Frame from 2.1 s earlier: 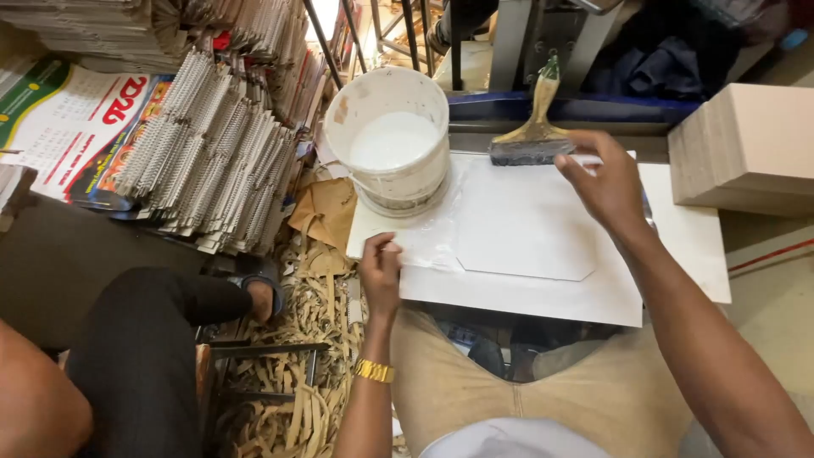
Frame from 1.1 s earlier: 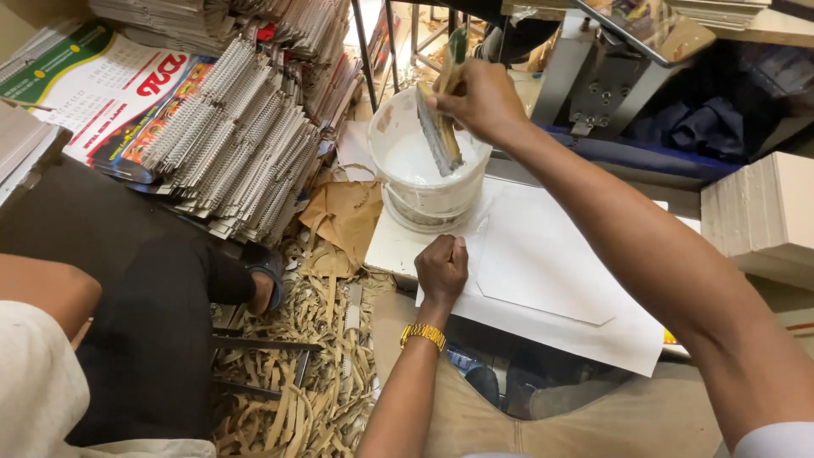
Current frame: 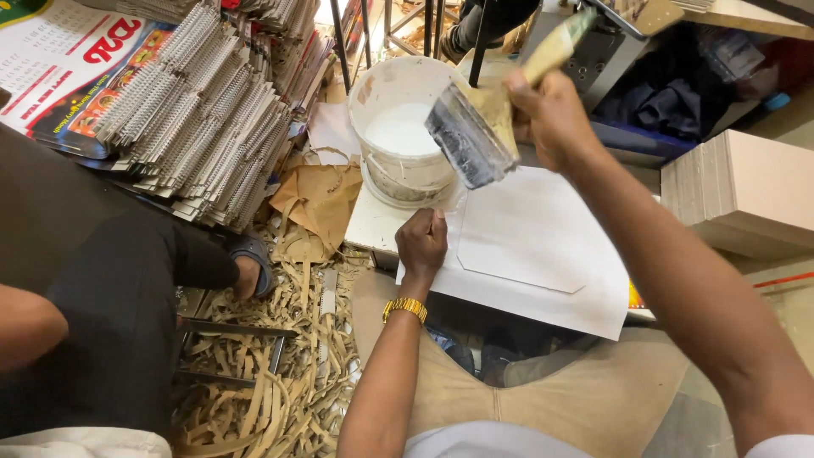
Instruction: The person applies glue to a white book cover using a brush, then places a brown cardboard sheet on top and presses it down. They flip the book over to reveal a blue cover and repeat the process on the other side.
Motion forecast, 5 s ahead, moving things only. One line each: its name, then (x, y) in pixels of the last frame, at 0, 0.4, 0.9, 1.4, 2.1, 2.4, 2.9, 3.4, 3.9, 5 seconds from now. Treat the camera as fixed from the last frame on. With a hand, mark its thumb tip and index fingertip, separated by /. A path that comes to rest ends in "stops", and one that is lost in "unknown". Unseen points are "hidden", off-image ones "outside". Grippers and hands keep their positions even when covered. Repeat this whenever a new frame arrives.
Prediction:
wide wooden-handled glue brush: (493, 114) (565, 192) (554, 172) (523, 195) (629, 215) (529, 322) (513, 289) (519, 280) (532, 241) (600, 200)
left hand: (437, 212)/(435, 230) (440, 207)/(444, 218) (462, 244)/(445, 228) (463, 242)/(448, 230) (465, 242)/(450, 232) (463, 243)/(452, 235) (449, 222)/(450, 221) (424, 210)/(438, 220) (462, 239)/(448, 220) (464, 238)/(445, 231)
right hand: (510, 77)/(506, 84) (565, 183)/(572, 171) (537, 178)/(547, 160) (509, 201)/(518, 187) (614, 217)/(630, 212) (509, 326)/(502, 315) (497, 292)/(490, 288) (507, 283)/(500, 276) (518, 257)/(524, 228) (588, 197)/(604, 187)

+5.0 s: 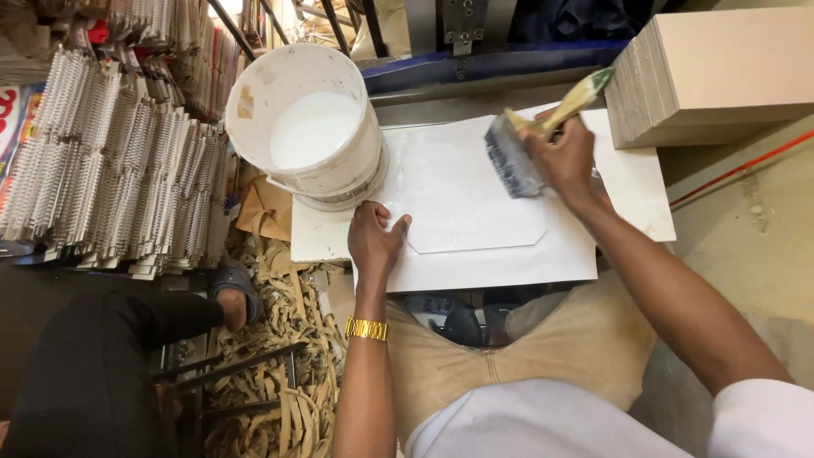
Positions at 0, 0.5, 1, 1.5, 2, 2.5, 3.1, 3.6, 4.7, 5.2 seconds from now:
wide wooden-handled glue brush: (535, 139) (583, 161) (599, 183) (560, 255) (516, 226) (458, 256) (431, 302) (458, 117) (545, 144) (575, 140)
left hand: (408, 222)/(387, 221) (408, 219)/(390, 219) (409, 220)/(392, 222) (408, 220)/(391, 221) (409, 218)/(392, 220) (398, 214)/(392, 217) (366, 210)/(378, 206) (417, 224)/(392, 221) (413, 217)/(396, 222) (412, 216)/(397, 223)
right hand: (522, 139)/(537, 122) (570, 159)/(591, 152) (584, 182)/(599, 169) (551, 266)/(538, 258) (504, 235)/(498, 228) (444, 268)/(439, 261) (429, 308)/(420, 304) (445, 115)/(455, 101) (537, 141)/(557, 136) (566, 136)/(588, 131)

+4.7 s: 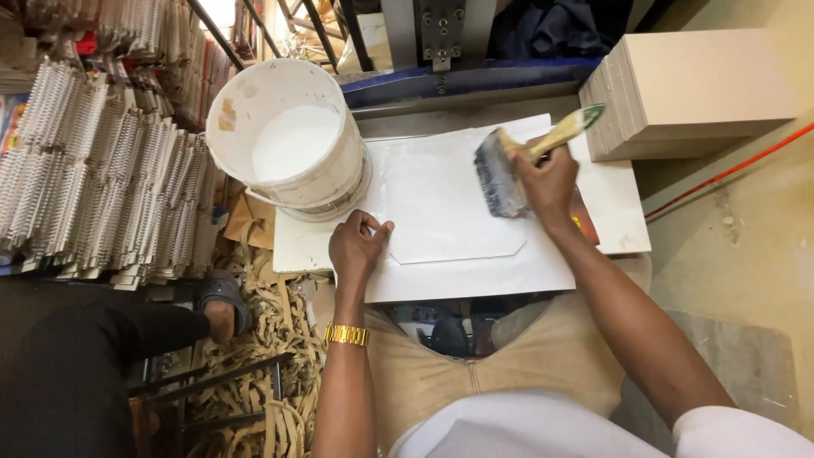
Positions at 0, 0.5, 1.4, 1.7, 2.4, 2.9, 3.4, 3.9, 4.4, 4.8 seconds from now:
wide wooden-handled glue brush: (521, 158) (550, 154) (505, 165) (543, 149) (503, 168) (549, 208) (497, 312) (446, 254) (439, 191) (562, 157)
left hand: (394, 229)/(377, 233) (393, 228)/(378, 234) (392, 226)/(378, 233) (392, 225)/(377, 232) (391, 225)/(377, 232) (391, 223)/(378, 231) (391, 228)/(377, 233) (392, 228)/(378, 231) (376, 225)/(369, 218) (393, 231)/(370, 221)
right hand: (514, 155)/(534, 150) (541, 151)/(563, 145) (496, 160)/(514, 147) (535, 143)/(550, 131) (497, 162)/(509, 154) (547, 197)/(559, 196) (485, 321)/(480, 315) (434, 271)/(427, 266) (430, 186)/(445, 171) (559, 149)/(580, 140)

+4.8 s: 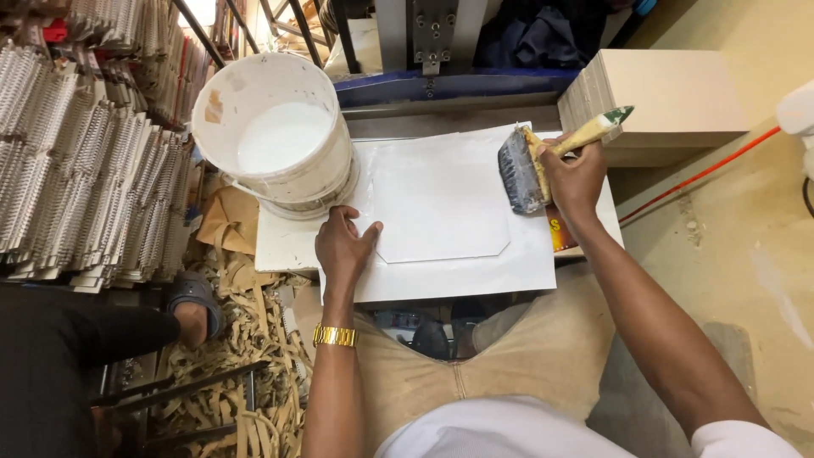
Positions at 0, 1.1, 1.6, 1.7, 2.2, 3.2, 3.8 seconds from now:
wide wooden-handled glue brush: (544, 159) (428, 111) stops
brown cardboard sheet: (670, 90) (670, 90) (677, 86) (681, 88) (559, 126) (444, 206) (442, 208)
left hand: (380, 230)/(357, 220) (358, 216)/(356, 225) (361, 217)/(358, 221) (360, 219)/(358, 221) (390, 230)/(358, 214) (384, 234)/(383, 207) (382, 233)/(381, 207)
right hand: (541, 151)/(561, 143) (462, 87)/(481, 75) (609, 92)/(647, 97) (622, 86)/(651, 96) (633, 138)/(649, 124) (500, 213)/(509, 193) (504, 221)/(499, 200)

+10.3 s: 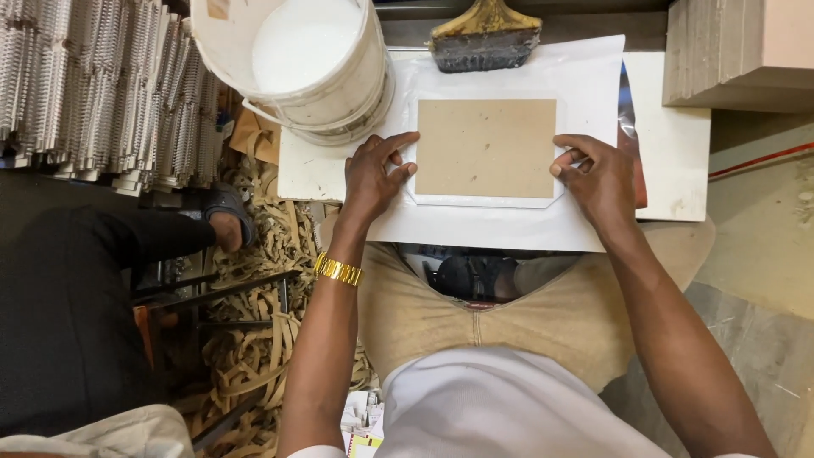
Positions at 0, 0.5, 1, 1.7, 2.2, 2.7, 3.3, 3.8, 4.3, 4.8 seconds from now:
blue printed book cover with white back: (486, 150) (486, 150) (486, 150) (486, 150) (486, 150) (486, 150) (482, 156) (483, 153) (725, 81) (515, 212)
left hand: (413, 167)/(416, 138) (413, 168)/(416, 138) (414, 170)/(415, 138) (413, 168)/(416, 139) (485, 185)/(486, 149) (468, 158)/(485, 137) (443, 213)/(459, 203) (468, 240)/(472, 223) (466, 222)/(464, 219) (467, 263)/(481, 253)
right hand: (555, 169)/(556, 141) (555, 170)/(555, 141) (557, 169)/(556, 140) (559, 169)/(555, 146) (508, 177)/(509, 165) (470, 215)/(471, 185) (464, 203)/(467, 188) (471, 198)/(472, 192) (785, 127)/(784, 125) (584, 206)/(584, 206)

